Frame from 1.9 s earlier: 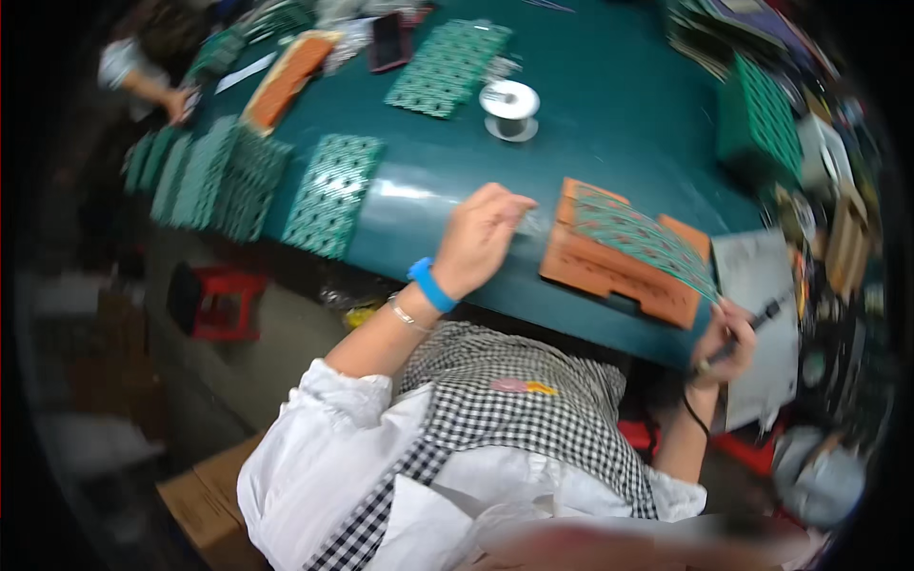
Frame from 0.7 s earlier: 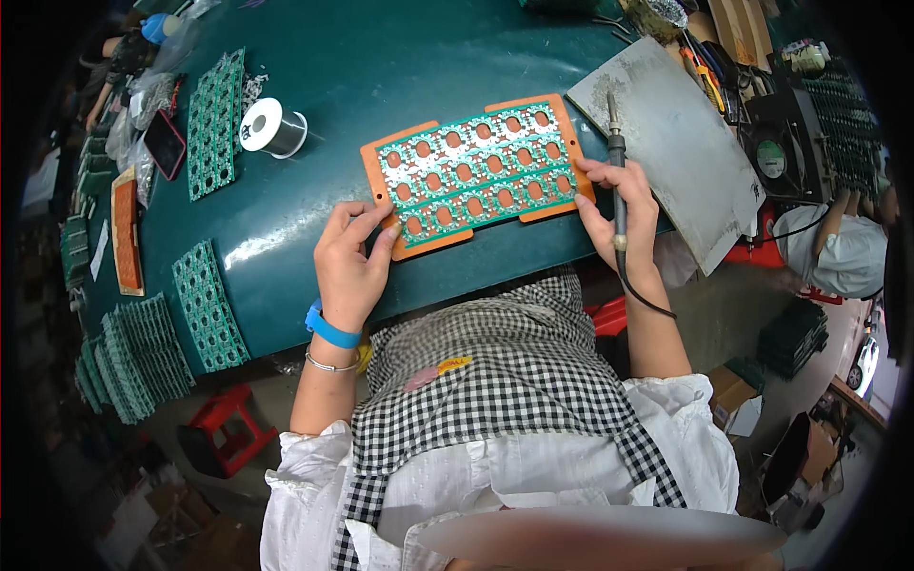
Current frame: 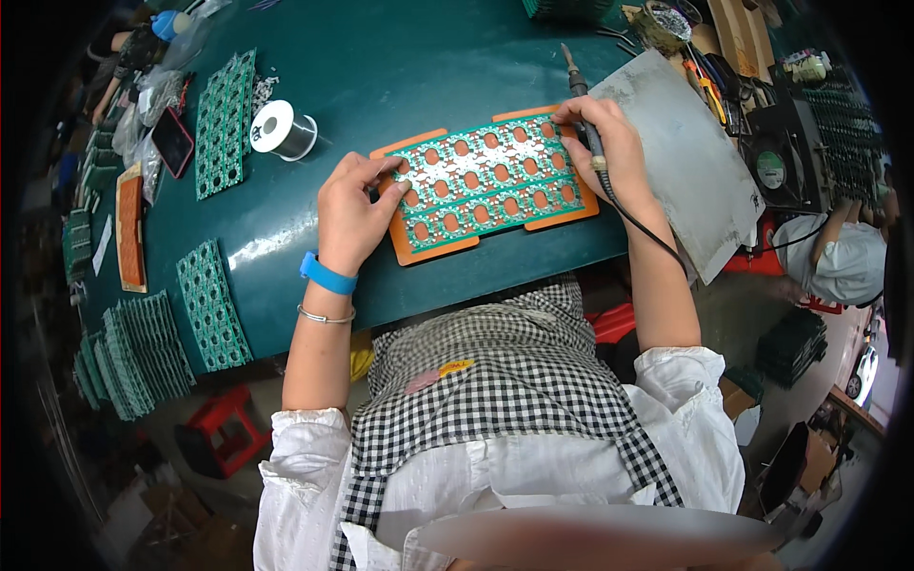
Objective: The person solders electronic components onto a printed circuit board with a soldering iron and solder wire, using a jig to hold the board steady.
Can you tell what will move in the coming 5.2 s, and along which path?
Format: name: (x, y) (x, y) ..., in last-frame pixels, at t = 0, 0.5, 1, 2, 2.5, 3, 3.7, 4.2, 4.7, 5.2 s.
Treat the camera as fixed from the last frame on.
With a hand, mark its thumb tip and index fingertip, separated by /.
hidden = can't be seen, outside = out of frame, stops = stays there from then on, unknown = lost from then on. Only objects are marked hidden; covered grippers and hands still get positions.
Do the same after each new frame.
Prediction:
soldering iron: (586, 114) (526, 103) (505, 101) (583, 99) (580, 126) (744, 241) (702, 190) (656, 145) (643, 144) (725, 185)
gray metal plate: (683, 157) (683, 157) (683, 157) (683, 157) (683, 157) (671, 151) (638, 142) (496, 176) (488, 181) (542, 167)
left hand: (404, 185)/(400, 158) (470, 161)/(460, 137) (433, 165)/(421, 140) (389, 189)/(381, 168) (402, 219)/(389, 187) (417, 242)/(403, 214) (359, 197)/(366, 180) (371, 210)/(353, 182) (374, 201)/(356, 172) (385, 209)/(378, 157)
right hand: (572, 137)/(568, 110) (525, 144)/(512, 119) (506, 143)/(492, 112) (568, 136)/(555, 98) (574, 171)/(565, 134) (736, 232)/(761, 226) (737, 229)/(757, 223) (621, 154)/(633, 130) (610, 156)/(620, 140) (697, 187)/(719, 174)

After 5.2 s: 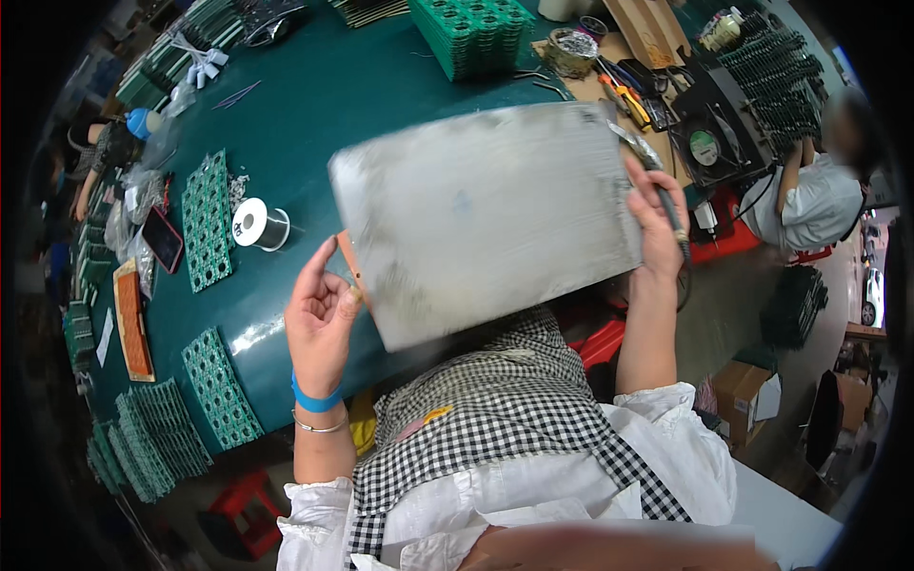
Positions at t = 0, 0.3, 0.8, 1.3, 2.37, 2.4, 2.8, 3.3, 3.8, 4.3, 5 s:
soldering iron: (658, 181) (723, 243) (659, 227) (436, 269) (450, 254) (446, 255) (438, 257) (458, 249) (459, 253) (473, 241) (474, 242)
gray metal plate: (488, 217) (622, 162) (603, 161) stops
thin solder wire: hidden hidden (328, 270) (354, 260) (364, 247) (367, 245) (376, 243) (383, 247) (388, 258) (385, 242) (402, 242)
left hand: (350, 285)/(337, 240) (330, 275)/(344, 262) (327, 282)/(325, 289) (354, 262)/(350, 257) (361, 257)/(357, 253) (362, 255)/(358, 250) (372, 250)/(368, 245) (380, 255)/(374, 254) (382, 265)/(379, 262) (378, 250)/(374, 247) (396, 247)/(393, 243)
right hand: (632, 193)/(651, 173) (707, 218)/(719, 219) (669, 240)/(652, 201) (433, 275)/(432, 256) (453, 258)/(456, 239) (450, 260)/(454, 241) (438, 265)/(443, 249) (461, 253)/(465, 239) (462, 256)/(468, 241) (476, 243)/(481, 229) (479, 246)/(486, 233)

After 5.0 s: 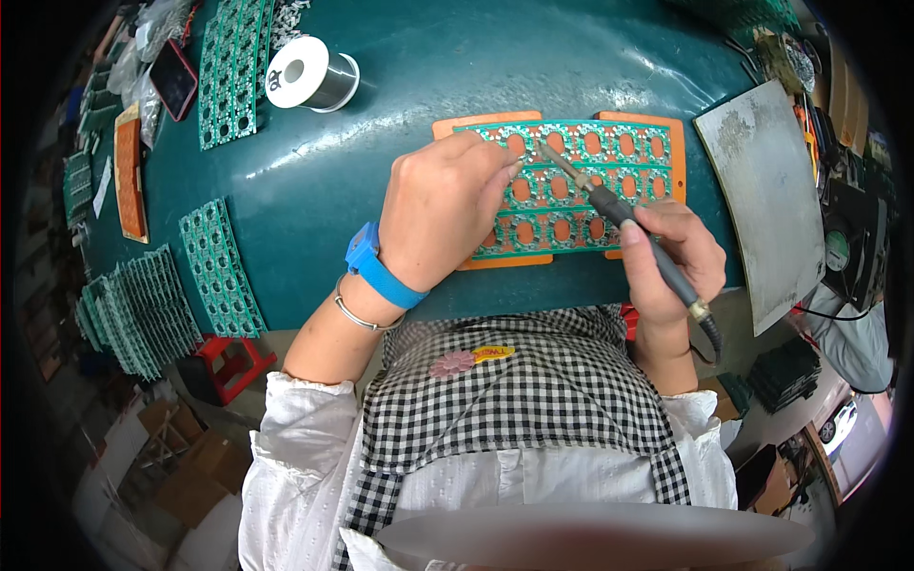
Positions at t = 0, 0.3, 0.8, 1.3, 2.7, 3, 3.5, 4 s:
soldering iron: (620, 216) (620, 219) (657, 212) (637, 205) (653, 213) (670, 215) stops
thin solder wire: (523, 161) (539, 154) (537, 151) (551, 141) (563, 153) (564, 162) (585, 145) (593, 155)
left hand: (512, 163)/(510, 157) (526, 162)/(526, 152) (524, 159)/(518, 152) (541, 147)/(531, 145) (549, 156)/(549, 148) (556, 164)/(559, 157) (574, 149)/(572, 143) (577, 157)/(575, 154)
right hand: (624, 224)/(640, 216) (625, 223)/(641, 218) (667, 219)/(679, 212) (643, 211)/(655, 202) (660, 216)/(670, 210) (676, 216)/(685, 215) (679, 205)/(688, 204) (682, 214)/(692, 210)

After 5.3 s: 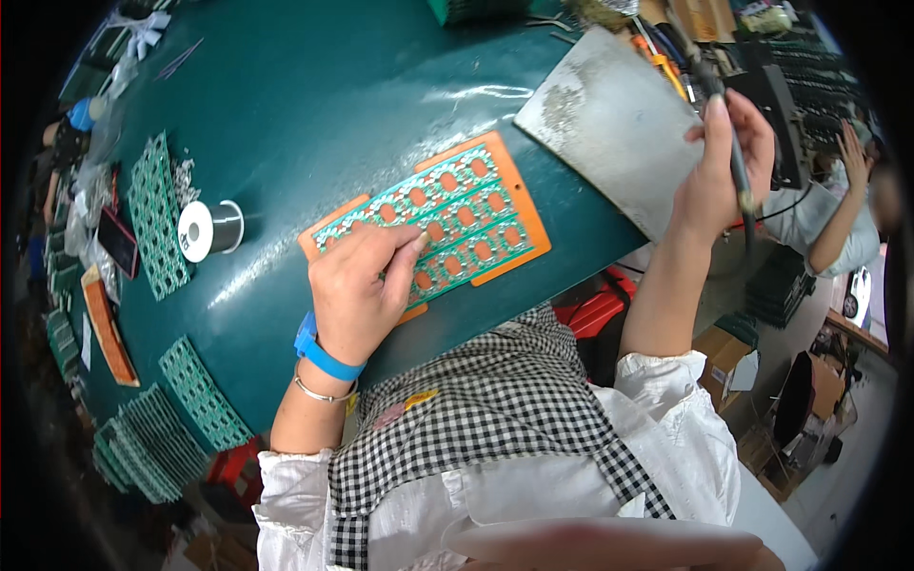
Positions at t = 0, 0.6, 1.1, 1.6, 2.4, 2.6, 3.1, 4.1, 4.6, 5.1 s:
soldering iron: (721, 114) (659, 135) (527, 226) (525, 229) (549, 210) (543, 210) (564, 215) (576, 195) (572, 200) (594, 231)
thin solder wire: (428, 236) (414, 242) (419, 211) (424, 219) (451, 192) (452, 189) (472, 187) (473, 174) (482, 175) (481, 212)
left hand: (416, 238)/(410, 237) (400, 248)/(398, 247) (408, 224)/(402, 218) (410, 227)/(409, 217) (438, 201)/(437, 196) (438, 201)/(437, 194) (457, 197)/(454, 190) (465, 182)/(454, 183) (469, 185)/(469, 173) (468, 221)/(465, 215)
right hand: (719, 102)/(729, 94) (645, 120)/(660, 111) (526, 230)/(541, 217) (521, 234)/(538, 220) (552, 205)/(566, 199) (549, 210)/(564, 204) (565, 213)/(580, 207) (578, 196)/(590, 188) (573, 200)/(585, 190) (601, 231)/(613, 224)

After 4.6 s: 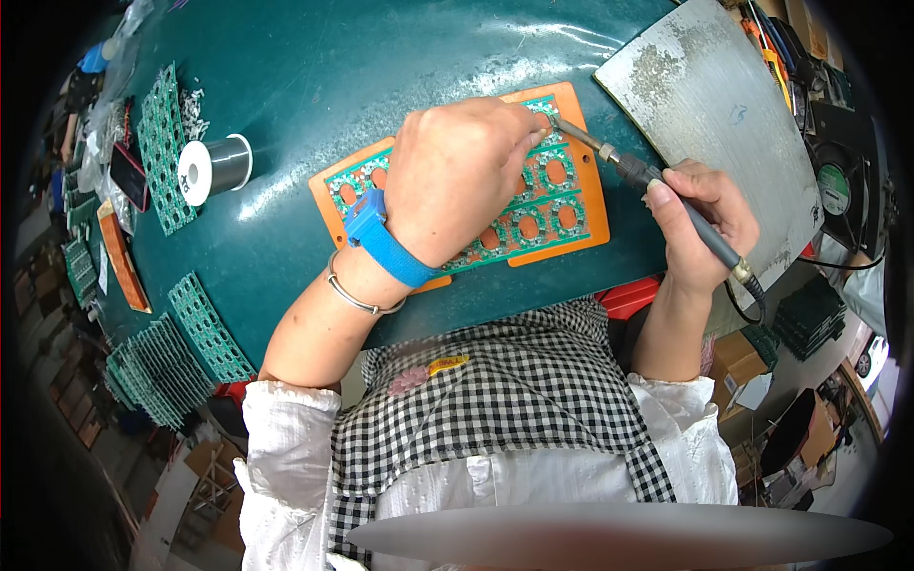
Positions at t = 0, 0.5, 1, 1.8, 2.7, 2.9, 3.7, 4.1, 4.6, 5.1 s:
soldering iron: (651, 181) (668, 223) (654, 219) (661, 226) (773, 58) (767, 64) (638, 225) (638, 226) (665, 234) (622, 221)
thin solder wire: (551, 128) (545, 172) (547, 166) (524, 181) hidden hidden (520, 183) (533, 181) (500, 188) (510, 177)
left hand: (534, 138)/(536, 124) (527, 180)/(524, 173) (532, 173)/(527, 168) (508, 187)/(511, 179) (520, 210)/(515, 204) (498, 203)/(491, 200) (504, 192)/(500, 185) (518, 192)/(516, 182) (489, 194)/(489, 190) (495, 182)/(495, 177)
right hand: (652, 181)/(669, 174) (675, 225)/(691, 222) (655, 218)/(671, 218) (663, 227)/(680, 227) (769, 35)/(787, 35) (754, 53)/(771, 50) (642, 223)/(654, 222) (641, 226)/(655, 223) (671, 236)/(685, 230) (622, 222)/(638, 218)

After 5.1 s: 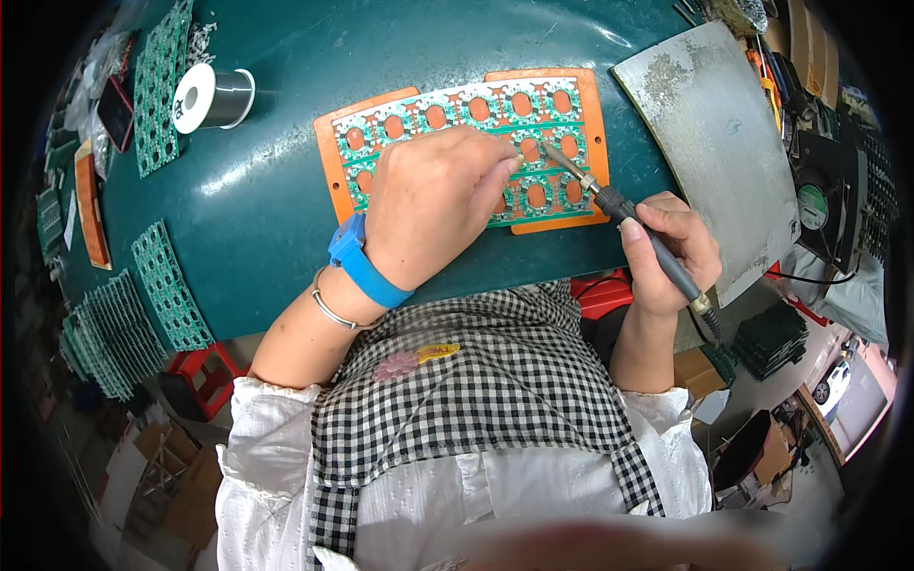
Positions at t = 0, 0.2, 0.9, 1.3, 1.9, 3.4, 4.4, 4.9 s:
soldering iron: (627, 217) (627, 222) (612, 228) (606, 229) (591, 215) (569, 230) (546, 232) (549, 221)
thin solder wire: (524, 157) (527, 170) (509, 171) (508, 185) (487, 162) (437, 172) (426, 178) (445, 183)
left hand: (507, 161)/(509, 155) (508, 170)/(511, 163) (487, 176)/(492, 164) (491, 184)/(493, 177) (472, 171)/(470, 162) (422, 181)/(419, 178) (409, 187)/(410, 175) (428, 189)/(426, 183)
right hand: (627, 218)/(643, 216) (630, 222)/(645, 220) (609, 229)/(627, 223) (609, 230)/(629, 226) (591, 216)/(610, 211) (571, 231)/(592, 223) (545, 239)/(567, 227) (545, 229)/(567, 217)

